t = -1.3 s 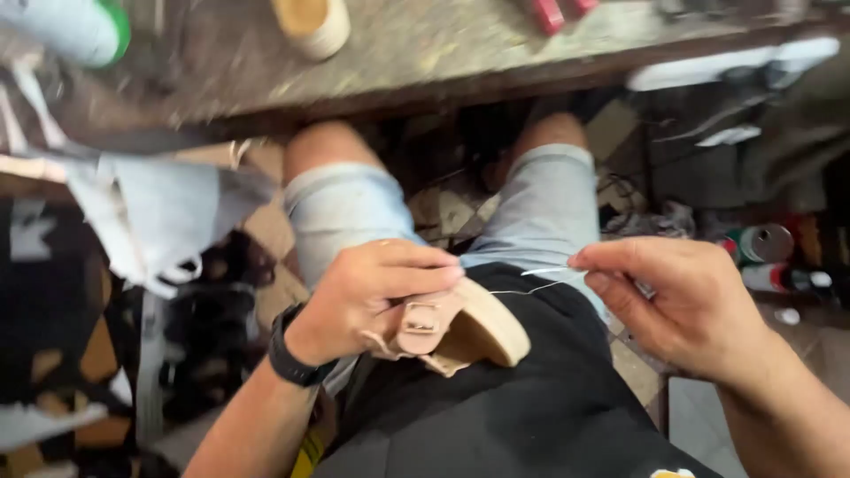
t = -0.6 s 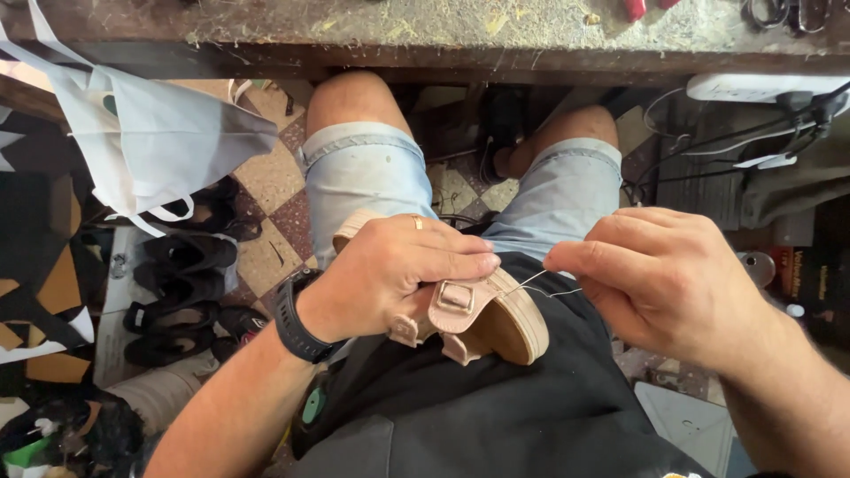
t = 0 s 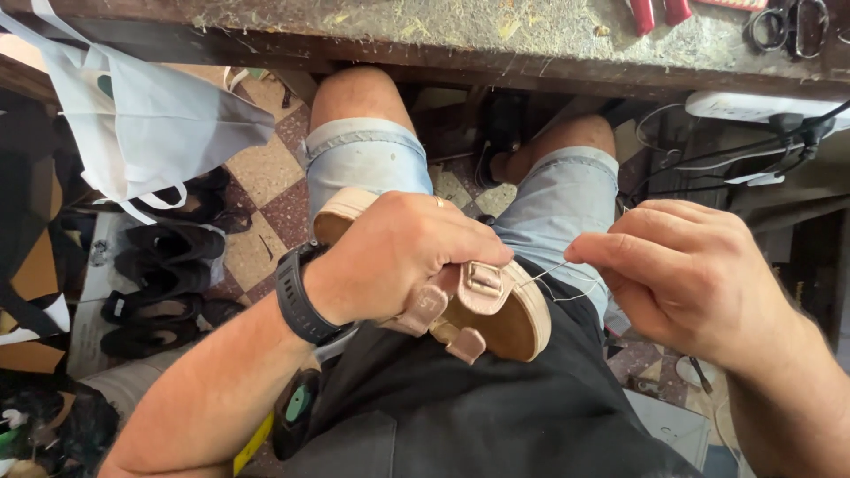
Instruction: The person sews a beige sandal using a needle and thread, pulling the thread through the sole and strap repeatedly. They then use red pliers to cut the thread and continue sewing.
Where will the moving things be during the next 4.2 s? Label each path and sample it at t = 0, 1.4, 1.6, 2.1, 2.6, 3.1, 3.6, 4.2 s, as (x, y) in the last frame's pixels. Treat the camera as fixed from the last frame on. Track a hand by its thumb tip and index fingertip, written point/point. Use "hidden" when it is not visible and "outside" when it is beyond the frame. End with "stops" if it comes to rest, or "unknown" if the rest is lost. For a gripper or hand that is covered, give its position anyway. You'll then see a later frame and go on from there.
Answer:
beige buckled sandal: (460, 299) (456, 309) (456, 310) (451, 315) (458, 315) (458, 313) (458, 317) (460, 322)
sewing needle with white thread: (545, 274) (537, 282) (532, 283) (529, 287) (537, 281) (540, 280) (540, 278) (537, 288)
left hand: (462, 278)/(505, 259) (487, 311)/(481, 294) (485, 290)/(489, 290) (494, 299)/(490, 294) (492, 286)/(495, 282) (486, 284)/(483, 288) (479, 281)/(475, 289) (507, 286)/(502, 286)
right hand: (602, 247)/(574, 251) (585, 254)/(557, 262) (583, 256)/(554, 265) (575, 264)/(542, 274) (597, 256)/(554, 264) (595, 253)/(559, 264) (592, 244)/(562, 263) (567, 267)/(545, 280)

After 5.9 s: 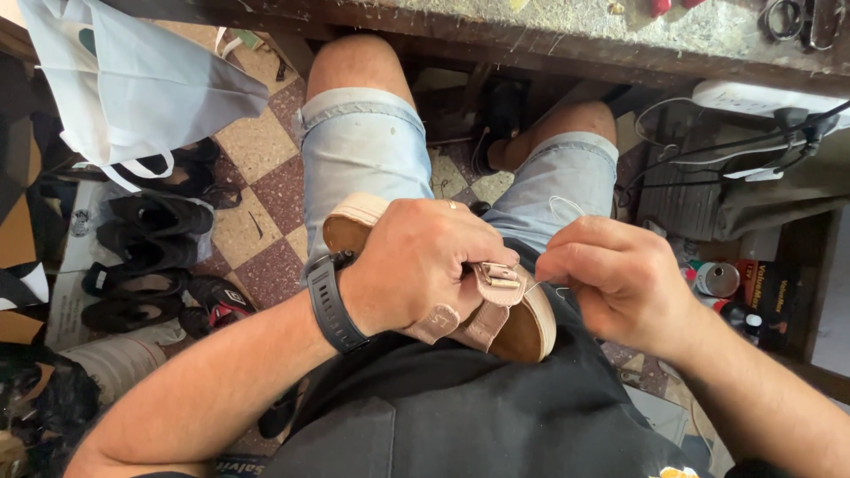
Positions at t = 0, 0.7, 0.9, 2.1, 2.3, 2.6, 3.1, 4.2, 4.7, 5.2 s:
beige buckled sandal: (467, 303) (437, 299) (435, 303) (449, 303) (447, 298) (443, 259) (452, 271) (465, 276) (444, 198) (390, 183)
sewing needle with white thread: (534, 285) (522, 248) (507, 252) (510, 257) (507, 247) (490, 227) (495, 231) (526, 247) (611, 292) (467, 220)
left hand: (497, 267)/(504, 282) (451, 266)/(454, 278) (455, 269)/(454, 273) (481, 275)/(490, 255) (473, 247)/(485, 262) (444, 212)/(464, 204) (445, 213)/(486, 199) (480, 215)/(515, 217) (405, 185)/(431, 141) (377, 173)/(378, 139)
right hand: (587, 260)/(543, 275) (483, 299)/(491, 300) (480, 310)/(486, 296) (554, 244)/(519, 254) (517, 250)/(515, 243) (538, 370)/(491, 330) (513, 234)/(499, 233) (544, 257)/(524, 273) (779, 334)/(764, 314) unknown

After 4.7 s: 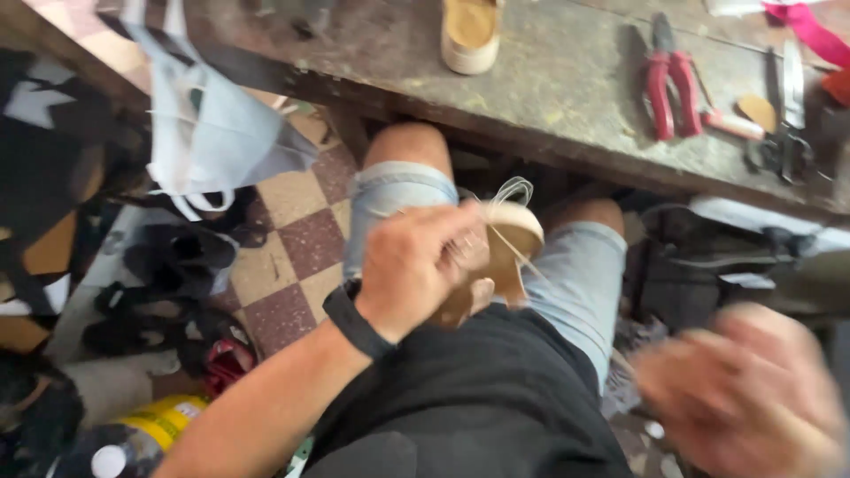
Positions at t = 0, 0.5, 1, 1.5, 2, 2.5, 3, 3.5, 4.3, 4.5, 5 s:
beige buckled sandal: (485, 259) (437, 242) (381, 232) (380, 220) (375, 223) (391, 271) (377, 260) stops
sewing needle with white thread: (622, 361) (496, 282) (402, 223) (389, 208) (438, 225) (698, 205) (565, 187) (568, 194) (574, 198) stops
left hand: (451, 244)/(479, 212) (425, 233)/(432, 205) (366, 218)/(364, 197) (384, 203)/(373, 176) (375, 190)/(367, 170) (380, 232)/(390, 174) (549, 198)/(561, 193) (547, 206)/(554, 210) (554, 205)/(563, 202) stops

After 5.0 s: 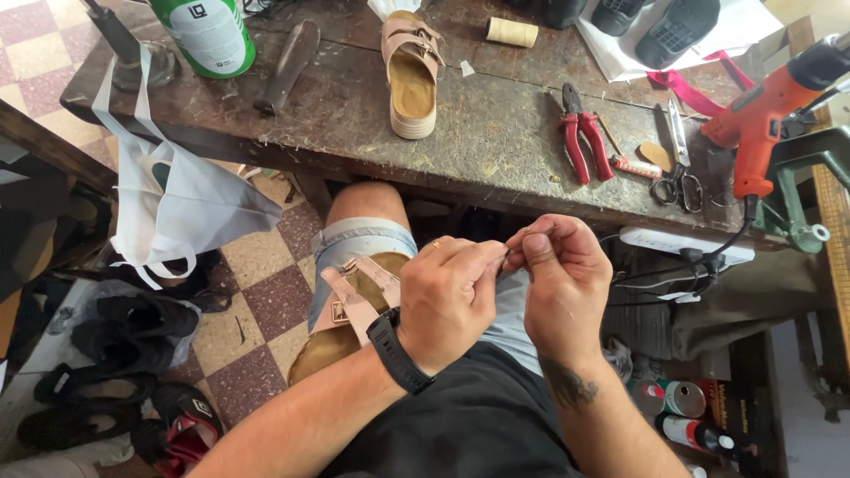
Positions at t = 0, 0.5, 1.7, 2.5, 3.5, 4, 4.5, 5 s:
beige buckled sandal: (345, 316) (345, 316) (347, 319) (388, 294) (368, 282) (373, 292) stops
sewing needle with white thread: (514, 248) (515, 252) (407, 286) (452, 321) (407, 261) (408, 274) (393, 288) (389, 289)
left hand: (495, 256)/(505, 249) (499, 257)/(509, 256) (362, 242)/(356, 263) (366, 286)/(388, 256) (372, 265)/(379, 226) (373, 284)/(371, 265) stops
right hand: (533, 229)/(530, 232) (538, 231)/(538, 231) (415, 310)/(412, 273) (460, 312)/(448, 305) (517, 314)/(508, 281) (414, 287)/(409, 284) (404, 305)/(394, 308) (402, 304)/(393, 306)

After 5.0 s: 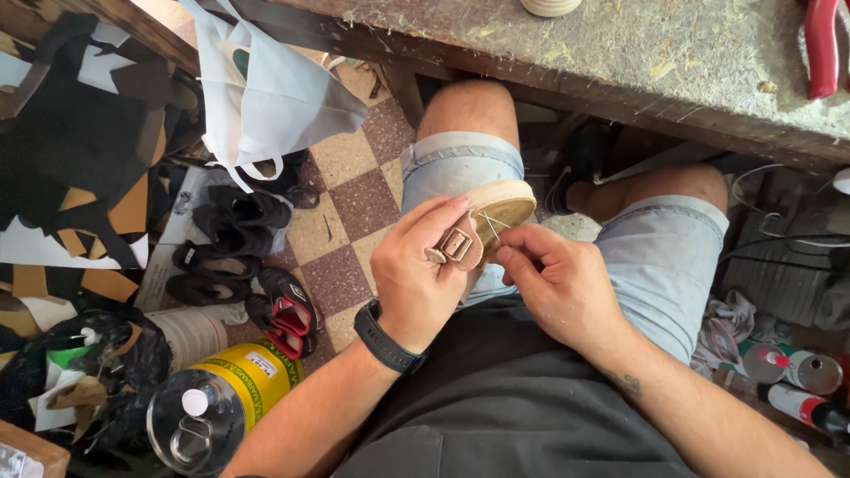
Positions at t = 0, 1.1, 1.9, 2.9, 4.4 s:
left hand: (472, 221)/(470, 201) (471, 218)/(472, 198) (475, 220)/(478, 201) (476, 230)/(489, 210) (468, 212)/(478, 196)
right hand: (506, 248)/(495, 249) (514, 243)/(501, 252) (512, 239)/(501, 240) (514, 225)/(502, 228) (515, 246)/(494, 248)

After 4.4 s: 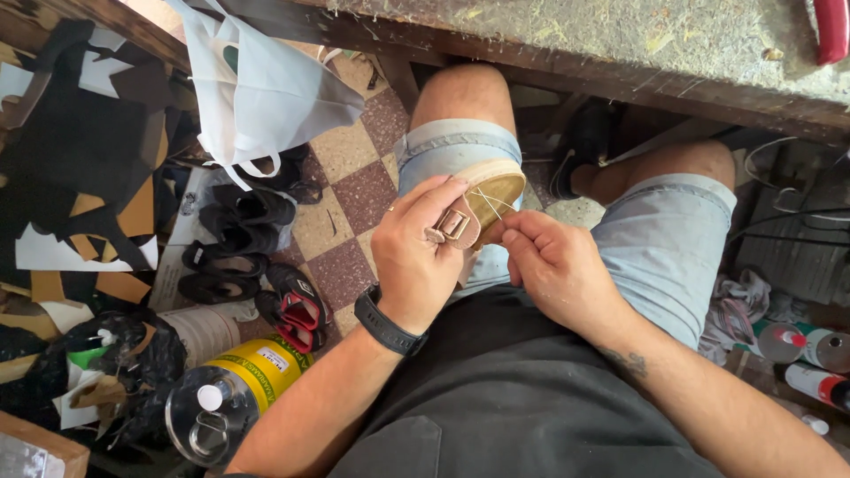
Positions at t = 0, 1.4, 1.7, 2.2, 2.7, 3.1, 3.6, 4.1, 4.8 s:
left hand: (460, 201)/(469, 184) (467, 216)/(485, 197) (473, 217)/(489, 200) (466, 207)/(474, 190) (446, 191)/(450, 170) stops
right hand: (510, 234)/(489, 237) (507, 215)/(489, 222) (505, 211)/(487, 222) (519, 237)/(500, 247) (519, 252)/(498, 257) (511, 229)/(485, 231) stops

